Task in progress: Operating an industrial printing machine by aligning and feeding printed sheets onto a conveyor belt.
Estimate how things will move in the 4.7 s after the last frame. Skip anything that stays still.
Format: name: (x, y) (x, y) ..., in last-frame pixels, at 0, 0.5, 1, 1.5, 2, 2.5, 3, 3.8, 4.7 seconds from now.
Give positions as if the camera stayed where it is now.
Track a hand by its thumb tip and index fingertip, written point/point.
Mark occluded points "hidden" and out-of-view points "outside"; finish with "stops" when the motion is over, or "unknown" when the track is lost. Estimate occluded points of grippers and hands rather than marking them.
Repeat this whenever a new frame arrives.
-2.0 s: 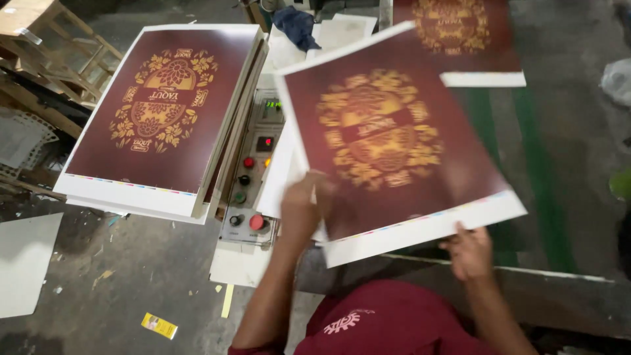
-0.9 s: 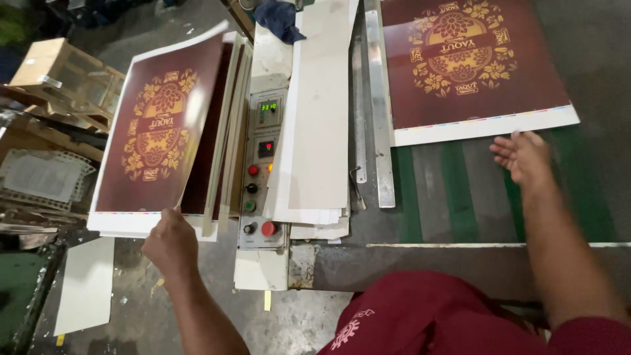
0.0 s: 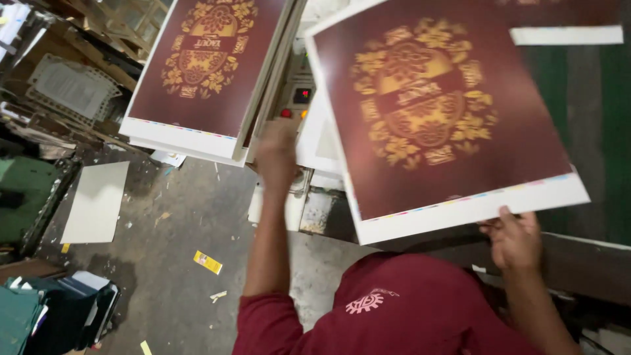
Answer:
maroon sheet with gold print: (422, 96) (547, 113) (543, 58) (596, 6) (596, 6) hidden hidden hidden hidden
maroon sheet with gold print: (205, 46) (205, 46) (237, 53) (404, 106) (447, 105) (538, 120) (531, 77) outside outside
maroon sheet with gold print: hidden hidden hidden (214, 50) (214, 50) (214, 50) (210, 52) (364, 118) (578, 116)
maroon sheet with gold print: hidden hidden hidden hidden hidden hidden hidden (204, 52) (218, 47)
left hand: (288, 136)/(290, 129) (232, 141)/(219, 143) (222, 138)/(216, 149) (423, 175)/(420, 179) (351, 149)/(350, 136) (233, 149)/(203, 145) (217, 149)/(215, 155) (444, 194)/(438, 181) (229, 148)/(217, 150)
right hand: (501, 208)/(501, 199) (590, 228)/(595, 221) (563, 148)/(566, 143) (442, 213)/(437, 195) (514, 200)/(517, 192) (589, 239)/(610, 229) (566, 175)/(574, 169) (436, 204)/(433, 198) (588, 246)/(603, 236)

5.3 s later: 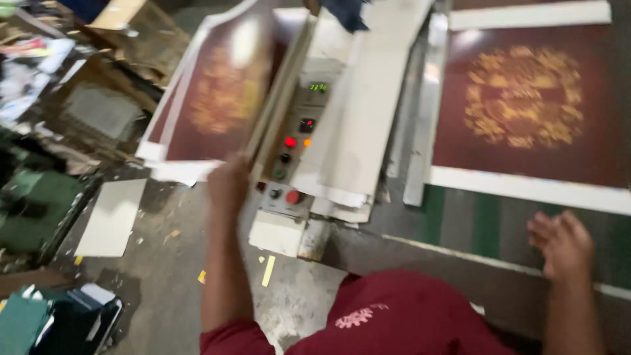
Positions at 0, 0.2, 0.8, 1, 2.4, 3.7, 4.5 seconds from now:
maroon sheet with gold print: (225, 89) (278, 130) (440, 128) (501, 134) (522, 84) stops
maroon sheet with gold print: hidden (206, 74) (206, 74) (206, 74) (324, 119) (527, 158) (513, 93)
maroon sheet with gold print: hidden hidden hidden hidden (205, 80) (228, 72) (212, 81)
left hand: (244, 163)/(243, 166) (372, 190)/(367, 193) (266, 152)/(253, 147) (243, 153)/(211, 149) (406, 197)/(399, 197) (215, 142)/(208, 150) (229, 148)/(231, 152)
right hand: (553, 217)/(561, 211) (449, 228)/(448, 211) (522, 243)/(525, 239) (576, 261)/(583, 252) (435, 237)/(435, 215) (582, 291)/(590, 283) (514, 232)/(515, 223)

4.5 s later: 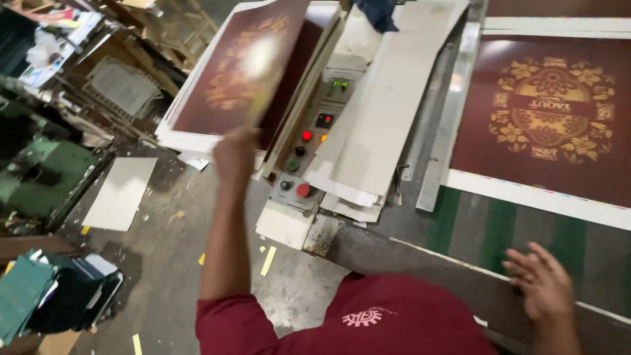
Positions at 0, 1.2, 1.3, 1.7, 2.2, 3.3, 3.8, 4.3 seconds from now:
maroon sheet with gold print: (246, 64) (549, 182) (574, 192) (557, 165) (560, 107) (560, 107) hidden hidden
maroon sheet with gold print: hidden (261, 53) (263, 57) (290, 63) (279, 89) (548, 176) (560, 176) (561, 127)
maroon sheet with gold print: hidden hidden hidden (231, 67) (231, 67) (231, 67) (266, 56) (280, 55)
left hand: (255, 134)/(256, 138) (255, 128)/(256, 132) (255, 117)/(257, 111) (289, 136)/(282, 149) (300, 166)/(303, 166) (261, 141)/(237, 129) (242, 119)/(234, 129) (274, 146)/(266, 144)

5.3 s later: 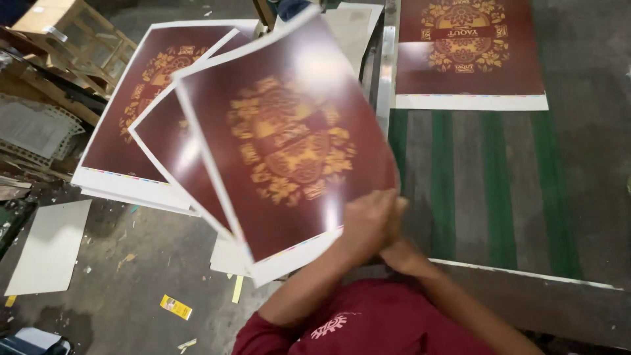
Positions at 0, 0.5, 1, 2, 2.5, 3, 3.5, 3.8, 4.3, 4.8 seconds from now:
maroon sheet with gold print: (293, 138) (475, 131) (471, 122) (477, 70) hidden hidden hidden hidden hidden hidden
maroon sheet with gold print: (182, 148) (256, 125) (255, 118) (348, 145) (466, 149) (487, 129) (476, 86) (476, 86) (476, 86) hidden
maroon sheet with gold print: (148, 91) (148, 91) (148, 91) (148, 91) (148, 91) (219, 82) (349, 106) (342, 131) (421, 147) (482, 160)
left hand: (402, 204)/(396, 194) (335, 226)/(314, 184) (289, 212)/(289, 198) (349, 222)/(348, 215) (192, 185)/(167, 182) (180, 157)/(174, 171) (324, 192)/(315, 202) (420, 210)/(409, 211) (237, 166)/(234, 163) (178, 185)/(169, 188)
right hand: (368, 240)/(367, 221) (534, 242)/(543, 233) (515, 215)/(522, 208) (461, 234)/(459, 231) (526, 268)/(536, 257) (505, 231)/(514, 225) (459, 222)/(460, 213) (392, 244)/(389, 228) (488, 248)/(497, 236) (555, 287)/(563, 278)

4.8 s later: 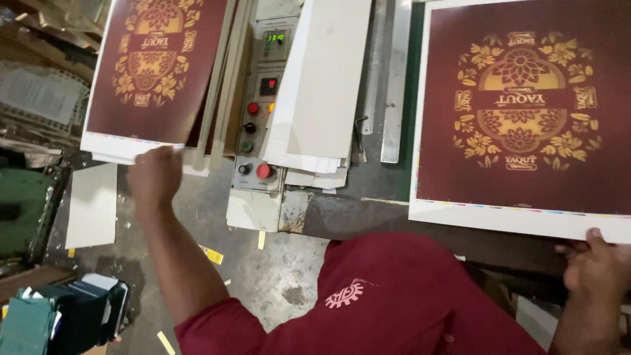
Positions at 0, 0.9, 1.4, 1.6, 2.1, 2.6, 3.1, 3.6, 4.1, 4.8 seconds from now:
maroon sheet with gold print: (525, 101) (522, 4) (522, 4) (522, 4) hidden hidden hidden hidden hidden hidden
maroon sheet with gold print: (156, 44) (299, 116) (370, 109) (434, 103) (520, 107) (528, 79) (532, 2) (532, 2) hidden hidden
maroon sheet with gold print: hidden (152, 44) (152, 44) (152, 44) (152, 44) (186, 58) (269, 106) (360, 95) (510, 95) (518, 62)
maroon sheet with gold print: hidden hidden hidden hidden hidden (120, 73) (120, 73) (120, 73) (120, 73) (162, 41)
left hand: (177, 151)/(169, 155) (390, 166)/(382, 170) (404, 166)/(395, 145) (270, 121)/(272, 121) (193, 156)/(179, 163) (224, 118)/(224, 131) (383, 174)/(373, 177) (421, 173)/(414, 155) (210, 143)/(173, 138) (169, 111)/(170, 133)
right hand: (591, 236)/(601, 226) (473, 186)/(476, 173) (459, 192)/(460, 185) (518, 201)/(530, 189) (593, 232)/(596, 225) (565, 190)/(571, 180) (503, 169)/(502, 159) (456, 185)/(453, 181) (577, 217)/(594, 203) (566, 167)/(572, 161)

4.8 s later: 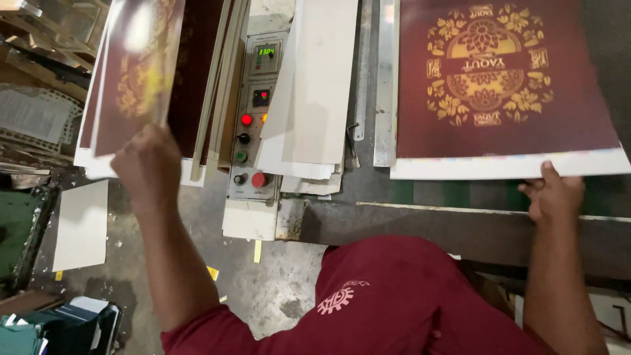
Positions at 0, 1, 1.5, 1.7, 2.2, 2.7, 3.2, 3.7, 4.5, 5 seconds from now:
maroon sheet with gold print: (488, 66) outside hidden hidden hidden hidden hidden hidden hidden hidden
maroon sheet with gold print: (146, 57) (356, 107) (479, 102) (498, 103) (488, 75) (458, 18) (458, 18) hidden hidden hidden
maroon sheet with gold print: hidden (139, 62) (139, 62) (142, 59) (189, 76) (250, 93) (351, 94) (480, 98) (483, 58) (472, 8)
maroon sheet with gold print: hidden hidden hidden hidden (118, 77) (118, 77) (118, 77) (118, 77) (191, 82) (285, 103)
left hand: (157, 127)/(159, 150) (369, 152)/(359, 131) (193, 158)/(165, 158) (181, 155)/(169, 156) (239, 123)/(231, 139) (339, 154)/(337, 155) (402, 154)/(395, 139) (199, 159)/(168, 158) (245, 127)/(237, 142) (386, 155)/(378, 161)
right hand: (543, 162)/(549, 156) (453, 191)/(453, 185) (560, 211)/(571, 198) (574, 221)/(579, 215) (539, 179)/(545, 169) (479, 171)/(478, 160) (445, 189)/(442, 185) (557, 210)/(568, 196) (534, 152)/(537, 142) (422, 193)/(422, 173)

